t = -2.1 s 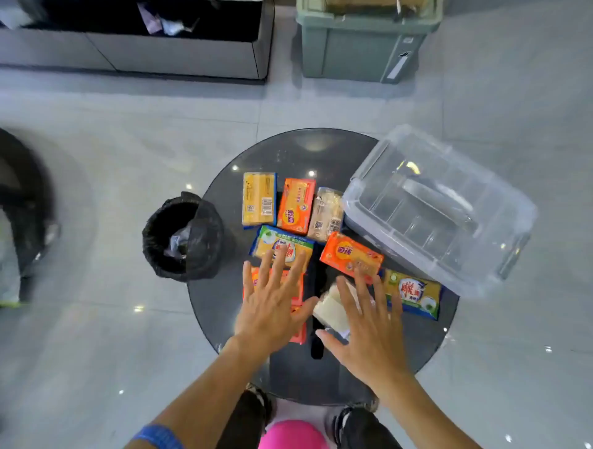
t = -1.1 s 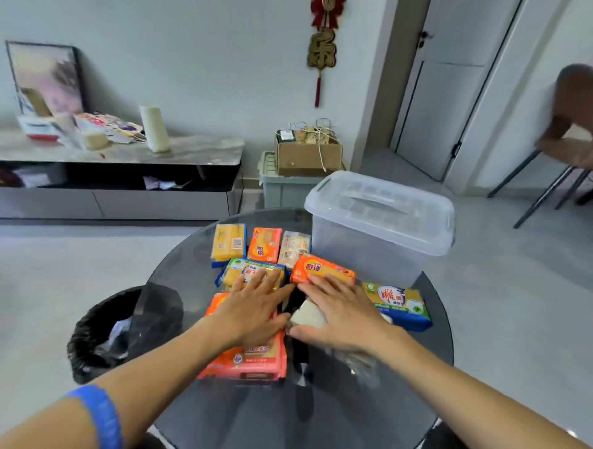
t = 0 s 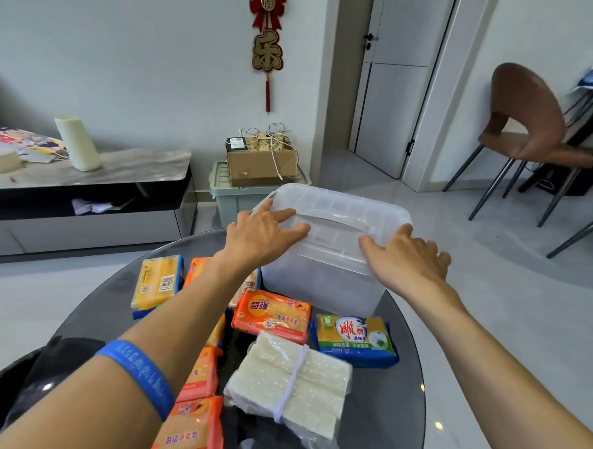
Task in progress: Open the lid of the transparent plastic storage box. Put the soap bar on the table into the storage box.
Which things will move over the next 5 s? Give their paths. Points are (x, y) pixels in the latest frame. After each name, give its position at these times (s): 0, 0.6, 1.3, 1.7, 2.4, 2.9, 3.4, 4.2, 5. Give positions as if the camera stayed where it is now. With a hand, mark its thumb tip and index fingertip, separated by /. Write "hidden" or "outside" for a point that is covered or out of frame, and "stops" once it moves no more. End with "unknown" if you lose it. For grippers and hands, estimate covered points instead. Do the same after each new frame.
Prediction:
transparent plastic storage box: (329, 259) (326, 262) (332, 277) (332, 265) (275, 158) (312, 186) (340, 239) (342, 254) (343, 257)
transparent lid with handle: (335, 224) (332, 228) (333, 240) (421, 171) (409, 255) (330, 281) (334, 305) stops
large orange soap pack: (188, 429) (188, 429) (188, 429) (188, 429) (188, 429) (188, 429) (188, 429) (188, 429) (169, 448)
left hand: (309, 228)/(293, 211) (301, 231)/(289, 218) (305, 262)/(292, 219) (295, 287)/(322, 243) (244, 180)/(254, 172) (279, 198)/(290, 190) (311, 243)/(324, 238) (309, 260)/(326, 225) outside/(201, 393)
right hand: (367, 236)/(406, 227) (335, 274)/(341, 258) (328, 283)/(354, 264) (395, 220)/(428, 212) (389, 302)/(411, 292) (332, 318)/(344, 306) (462, 277)/(462, 269) (374, 271)/(389, 271) (353, 386)/(342, 336)

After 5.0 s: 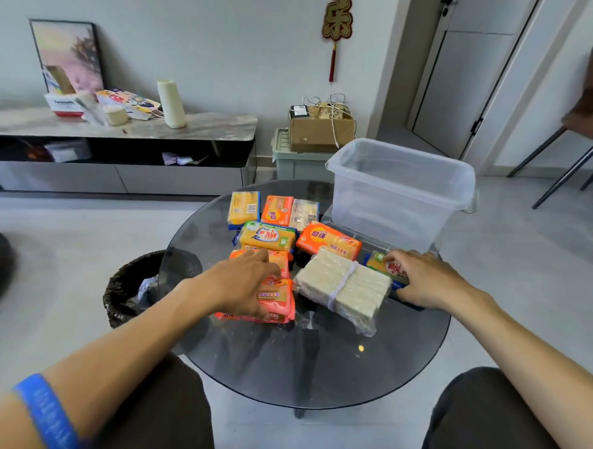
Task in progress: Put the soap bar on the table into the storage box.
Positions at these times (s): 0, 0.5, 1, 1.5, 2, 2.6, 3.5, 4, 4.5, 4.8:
large orange soap pack: (261, 299) (284, 215) (372, 163) (350, 205) (348, 210) stops
orange soap pack: (264, 260) (264, 260) (264, 260) (264, 260) (264, 260) (262, 270) (377, 143) (354, 197) (350, 202) (350, 202)
orange soap pack with purple logo: (329, 242) (329, 242) (329, 242) (329, 242) (329, 242) (317, 239) (410, 188) (411, 232) stops
blue, green and yellow soap pack: (389, 270) (432, 236) (401, 181) (377, 212) stops
left hand: (272, 317)/(279, 275) (300, 228)/(282, 217) (385, 171)/(376, 157) (362, 193)/(358, 183) (300, 198)/(302, 191) (263, 287)/(263, 257) (393, 153)/(370, 136) (364, 188)/(359, 180) (302, 158)/(297, 154) (247, 223)/(250, 209)
right hand: (391, 291)/(386, 259) (427, 249)/(429, 223) (416, 195)/(396, 178) (394, 206)/(388, 210) (377, 161)/(371, 158) (313, 255)/(316, 233) (425, 196)/(414, 190) (407, 230)/(407, 228) (375, 141)/(375, 142) (292, 194)/(293, 190)

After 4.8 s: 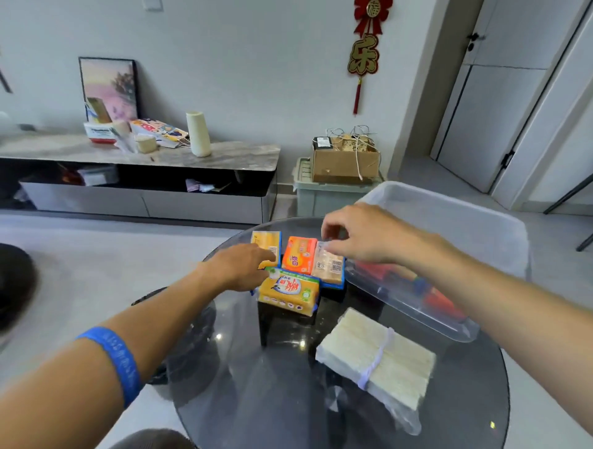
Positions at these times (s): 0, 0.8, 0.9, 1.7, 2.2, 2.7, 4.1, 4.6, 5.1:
blue, green and yellow soap pack: (289, 291) (275, 293) (272, 297) (484, 228) (462, 268) (463, 276) (473, 288) stops
yellow soap pack with blue edge: (266, 247) (270, 247) (270, 248) (437, 193) (422, 253) (426, 259) (428, 271) stops
small orange soap pack: (299, 255) (299, 255) (299, 255) (299, 255) (299, 255) (299, 255) (298, 257) (277, 225) (418, 219)
beige soap pack with barcode: (329, 264) (329, 264) (329, 264) (329, 264) hidden hidden (325, 265) (321, 232) (435, 231)
left hand: (268, 271)/(271, 254) (287, 260)/(266, 239) (287, 265)/(263, 238) (468, 192)/(440, 173) (435, 250)/(427, 233) (425, 252)/(419, 248) (308, 273)/(300, 262) (295, 226)/(283, 200) (421, 231)/(411, 210)
right hand: (322, 248)/(322, 243) (279, 313)/(288, 282) (276, 321)/(287, 285) (514, 235)/(481, 210) (474, 261)/(446, 255) (463, 269)/(453, 260) (311, 273)/(320, 263) (316, 215)/(324, 215) (422, 225)/(437, 229)

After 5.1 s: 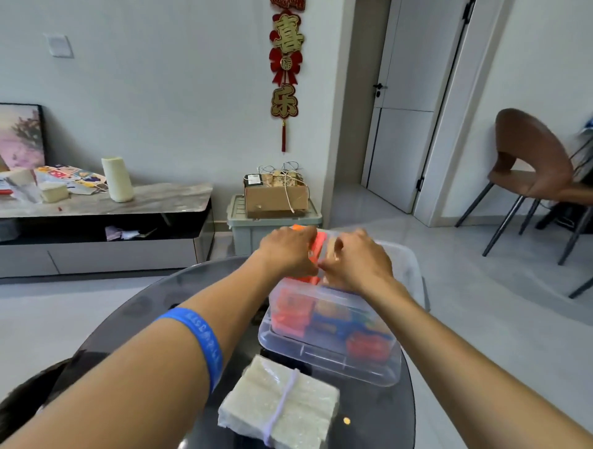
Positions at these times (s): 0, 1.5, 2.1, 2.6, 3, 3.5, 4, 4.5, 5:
transparent plastic storage box: (341, 305) (285, 295) (261, 304) (259, 302) (261, 302) (256, 301) (266, 298) (255, 288) (199, 298)
transparent lid with handle: (329, 350) (329, 350) (329, 350) (329, 350) (329, 350) (329, 350) (329, 350) (264, 352) (301, 347)
small orange soap pack: (308, 252) (174, 304) stops
beige soap pack with barcode: (332, 259) (167, 308) stops
tied bundle of white soap bars: (280, 405) (301, 402) (287, 246) (272, 270) (268, 272) (264, 283) (215, 303) stops
left hand: (319, 261)/(311, 241) (266, 306)/(249, 303) (259, 317)/(231, 315) (264, 334)/(267, 292) (271, 329)/(267, 294) (246, 291)/(242, 301) (265, 326)/(251, 300) (250, 298)/(224, 293) (198, 309)/(169, 309)
right hand: (319, 256)/(334, 258) (284, 397)/(294, 337) (274, 219)/(303, 208) (277, 265)/(300, 242) (277, 268)/(300, 247) (311, 257)/(311, 252) (341, 274)/(339, 265) (266, 382)/(261, 360) (323, 385)/(306, 371)

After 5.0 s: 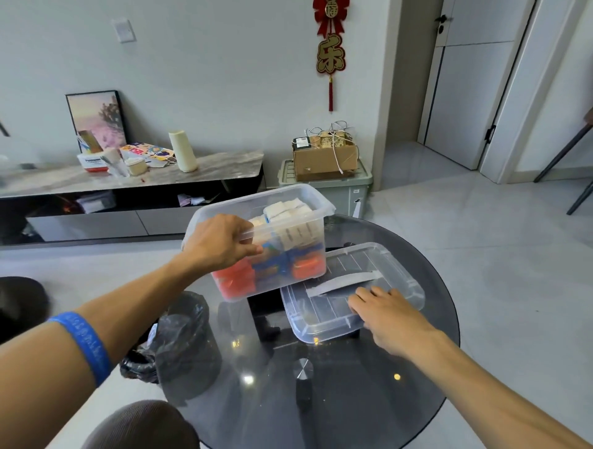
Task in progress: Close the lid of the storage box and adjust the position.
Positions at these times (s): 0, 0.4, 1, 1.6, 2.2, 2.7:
transparent plastic storage box: (263, 243) (265, 236) (265, 254) (281, 262) (304, 250) (294, 247)
transparent lid with handle: (350, 289) (340, 334) (338, 215) (275, 231) (304, 219) (294, 217)
left hand: (263, 250)/(241, 249) (269, 251)/(246, 248) (277, 254)/(257, 269) (219, 244)/(214, 231) (246, 226)/(235, 216) (236, 227)/(243, 236)
right hand: (370, 319)/(355, 307) (354, 381)/(354, 373) (378, 280)/(373, 265) (294, 235)/(288, 233) (359, 221)/(376, 228) (358, 225)/(365, 235)

